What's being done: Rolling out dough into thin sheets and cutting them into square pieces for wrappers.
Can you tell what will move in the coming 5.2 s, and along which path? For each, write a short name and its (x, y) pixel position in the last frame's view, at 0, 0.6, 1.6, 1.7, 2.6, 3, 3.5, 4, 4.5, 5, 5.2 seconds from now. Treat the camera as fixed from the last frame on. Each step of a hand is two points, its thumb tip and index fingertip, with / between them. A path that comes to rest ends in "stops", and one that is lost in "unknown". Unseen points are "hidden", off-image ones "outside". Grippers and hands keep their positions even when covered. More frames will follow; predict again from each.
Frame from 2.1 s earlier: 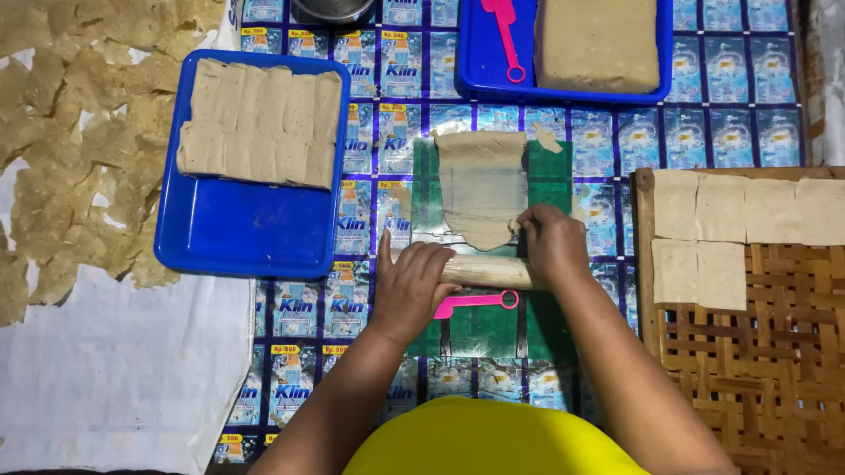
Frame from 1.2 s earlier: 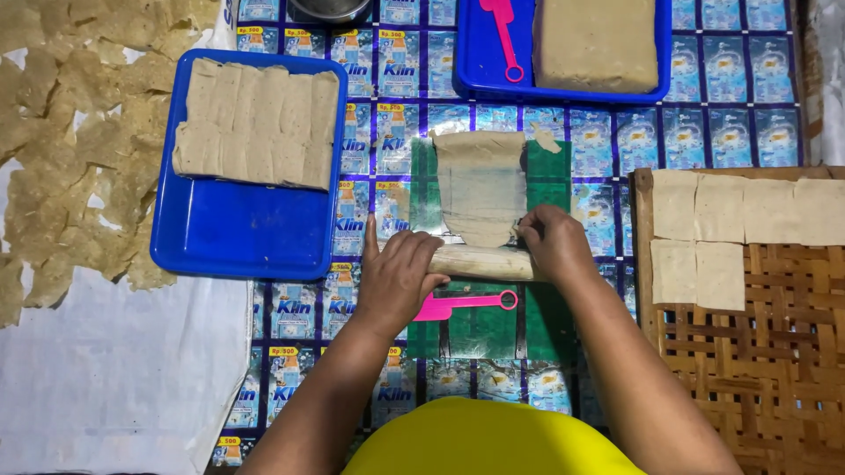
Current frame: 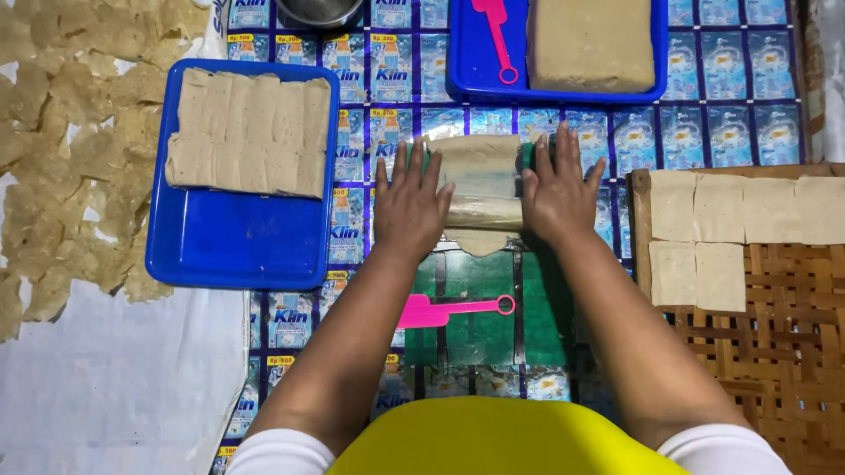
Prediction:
wooden rolling pin: (483, 212) (481, 225) (479, 203) (478, 188) (468, 235) (398, 197) (397, 191) (401, 189) stops
pink plastic spatula: (452, 309) (452, 309) (452, 309) (452, 309) (444, 333) (457, 351) (591, 244) (622, 221) (621, 211) stops
left hand: (453, 183)/(438, 155) (445, 204)/(431, 177) (432, 153)/(414, 122) (430, 123)/(408, 95) (426, 270)/(407, 236) (384, 263)/(372, 239) (382, 264)/(377, 244) stops
right hand: (528, 172)/(541, 142) (522, 186)/(535, 154) (521, 134)/(534, 100) (525, 110)/(539, 82) (443, 337)/(452, 303) (456, 350)/(460, 343) (578, 239)/(570, 217) (589, 217)/(584, 211) (593, 208)/(586, 189) (590, 211)/(585, 207) (590, 210)/(591, 207)

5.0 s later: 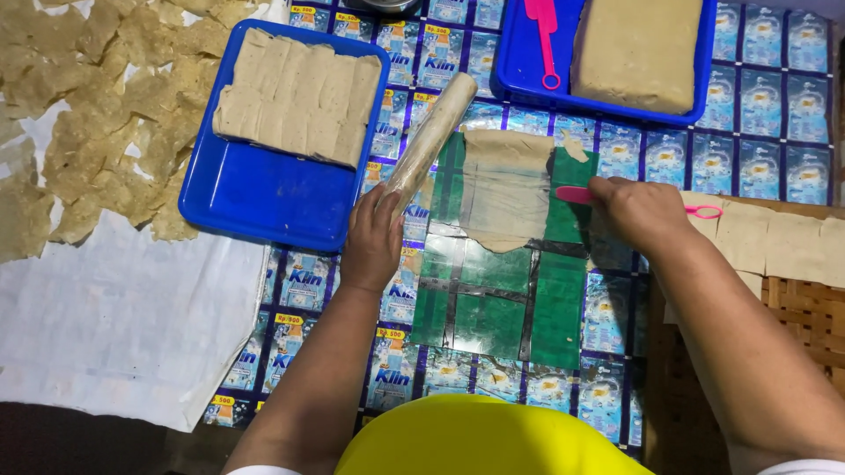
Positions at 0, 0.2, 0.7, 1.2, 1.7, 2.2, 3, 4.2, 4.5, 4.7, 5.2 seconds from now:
pink plastic spatula: (634, 203) (638, 203) (610, 197) (563, 187) (571, 207) (541, 289) (509, 263) (482, 234) (544, 286) (585, 272) (590, 233)
right hand: (603, 199)/(598, 195) (602, 198)/(604, 196) (579, 195)/(576, 193) (536, 191)/(529, 185) (550, 195)/(565, 201) (529, 265)/(545, 271) (501, 235)/(515, 241) (470, 212)/(485, 216) (534, 278)/(544, 287) (568, 271)/(576, 275) (573, 233)/(573, 235)

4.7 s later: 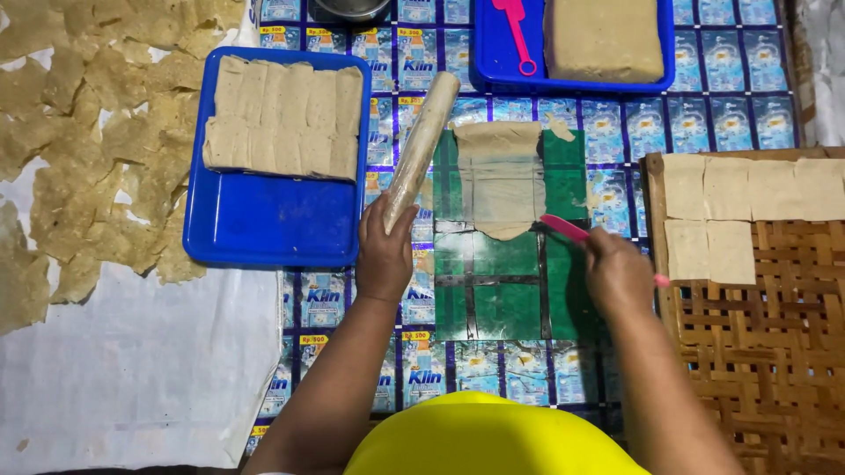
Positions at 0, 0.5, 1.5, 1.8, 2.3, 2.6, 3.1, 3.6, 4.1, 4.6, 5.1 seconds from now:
pink plastic spatula: (601, 248) (600, 210) (550, 278) (480, 285) (598, 256) (598, 193) (577, 218) (560, 237) (520, 242) (544, 237) (539, 234)
square dough piece: hidden hidden hidden hidden (506, 198) (506, 198) (506, 198) (506, 198) (481, 208) (466, 207) (549, 255)
rounded dough scrap: hidden hidden (502, 229) (435, 260) (428, 240) stops
left hand: (407, 225)/(417, 207) (406, 226)/(418, 208) (408, 225)/(419, 209) (408, 226)/(419, 211) (409, 227)/(419, 210) (406, 226)/(418, 209) (405, 248)/(416, 208) (471, 211)/(483, 201) (436, 178)/(492, 190) (416, 166)/(464, 187) (513, 174)/(551, 219)
right hand: (584, 250)/(591, 252) (584, 213)/(584, 215) (540, 267)/(539, 277) (479, 294)/(470, 263) (576, 246)/(575, 246) (576, 180)/(578, 189) (566, 215)/(568, 224) (559, 229)/(552, 241) (524, 259)/(521, 242) (536, 256)/(549, 230) (606, 249)/(581, 248)

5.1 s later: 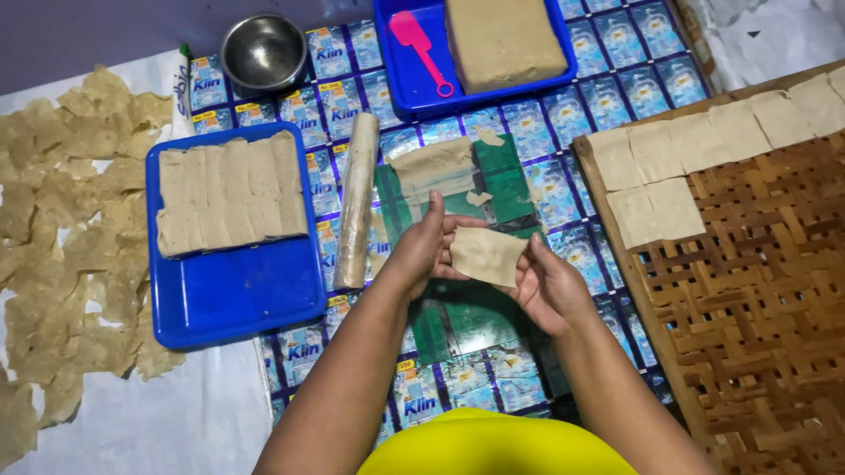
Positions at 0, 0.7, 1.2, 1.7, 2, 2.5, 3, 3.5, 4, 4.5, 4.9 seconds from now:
wooden rolling pin: (357, 201) (357, 201) (357, 201) (357, 201) (357, 201) (357, 201) (357, 201) (357, 201) (337, 179) (322, 171) (322, 171)
pink plastic spatula: (481, 238) (474, 237) (474, 237) (474, 237) (474, 237) (474, 237) (474, 237) (466, 240) (506, 238) (490, 147) (481, 159)
square dough piece: (487, 256) (714, 198) (710, 184) (705, 196) (708, 196) (706, 199) (687, 206) stops
left hand: (429, 191)/(481, 223) (579, 274)/(574, 247) (579, 275)/(574, 248) (579, 274)/(575, 248) (579, 273)/(575, 248) (580, 275)/(575, 249) (575, 275)/(572, 249) (484, 252)/(470, 225) (353, 217)/(323, 188) (391, 165)/(394, 140) (390, 184)/(402, 171)
right hand: (538, 237)/(516, 243) (770, 188)/(753, 184) (750, 199)/(745, 200) (739, 215)/(745, 220) (744, 209)/(749, 213) (740, 215)/(743, 211) (741, 228)/(762, 227) (519, 262)/(514, 251) (512, 252)/(511, 238) (493, 152)/(495, 149) (497, 158)/(492, 162)

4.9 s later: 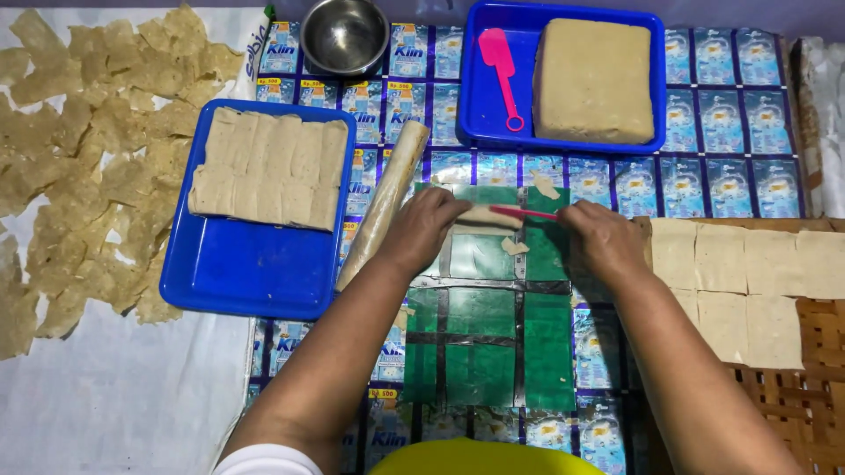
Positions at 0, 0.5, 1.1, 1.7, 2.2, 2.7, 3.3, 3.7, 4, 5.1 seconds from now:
wooden rolling pin: (382, 205) (384, 194) (478, 224) (467, 220) (466, 201) (462, 230) (463, 244) (465, 229) (464, 245) (460, 297)
pink plastic spatula: (554, 216) (462, 343) (446, 350) stops
thin rolled dough sheet: (486, 218) (467, 220) stops
left hand: (451, 220)/(468, 210) (389, 230)/(366, 190) (466, 242)/(461, 203) (425, 204)/(421, 204) (421, 174)/(419, 154) (423, 210)/(417, 185) (421, 216)/(418, 187) (412, 189)/(400, 148) (411, 208)/(402, 169) (409, 259)/(400, 225)
right hand: (574, 224)/(566, 227) (473, 356)/(471, 345) (510, 199)/(534, 201) (509, 197)/(519, 205) (516, 172)/(516, 152) (501, 209)/(512, 180) (501, 215)/(506, 185) (511, 167)/(526, 141) (504, 195)/(514, 165) (504, 249)/(513, 216)

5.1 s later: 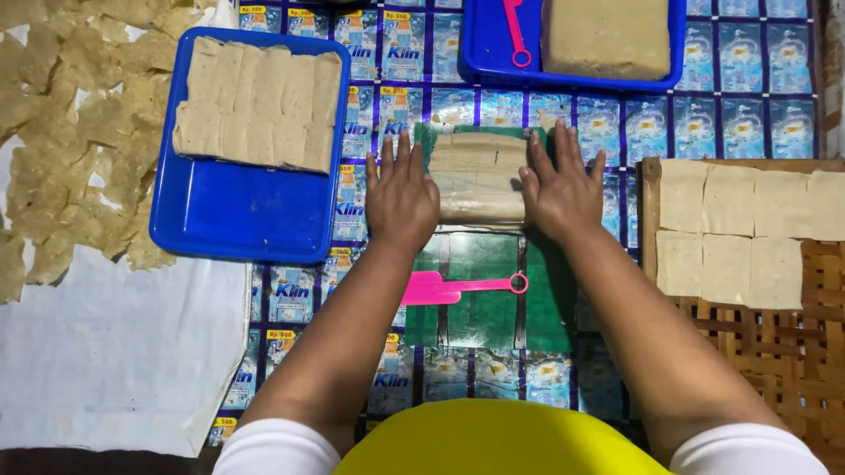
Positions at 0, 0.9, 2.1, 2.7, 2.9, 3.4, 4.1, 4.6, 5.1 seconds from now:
wooden rolling pin: (481, 208) (477, 197) (486, 221) (492, 173) (493, 164) (483, 178) (392, 166) stops
pink plastic spatula: (461, 286) (461, 286) (461, 286) (461, 286) (461, 286) (461, 286) (471, 329) (492, 338) (657, 207)
left hand: (426, 179)/(417, 145) (434, 166)/(421, 134) (443, 227)/(431, 192) (452, 142)/(434, 111) (449, 124)/(430, 91) (462, 176)/(442, 143) (400, 239)/(377, 206) (403, 238)/(381, 210) (402, 240)/(381, 211)
right hand: (524, 169)/(534, 137) (517, 162)/(535, 128) (527, 223)/(558, 181) (529, 131)/(544, 102) (530, 108)/(543, 75) (518, 157)/(535, 116) (451, 360)/(447, 331) (465, 343)/(467, 330) (619, 196)/(617, 205)

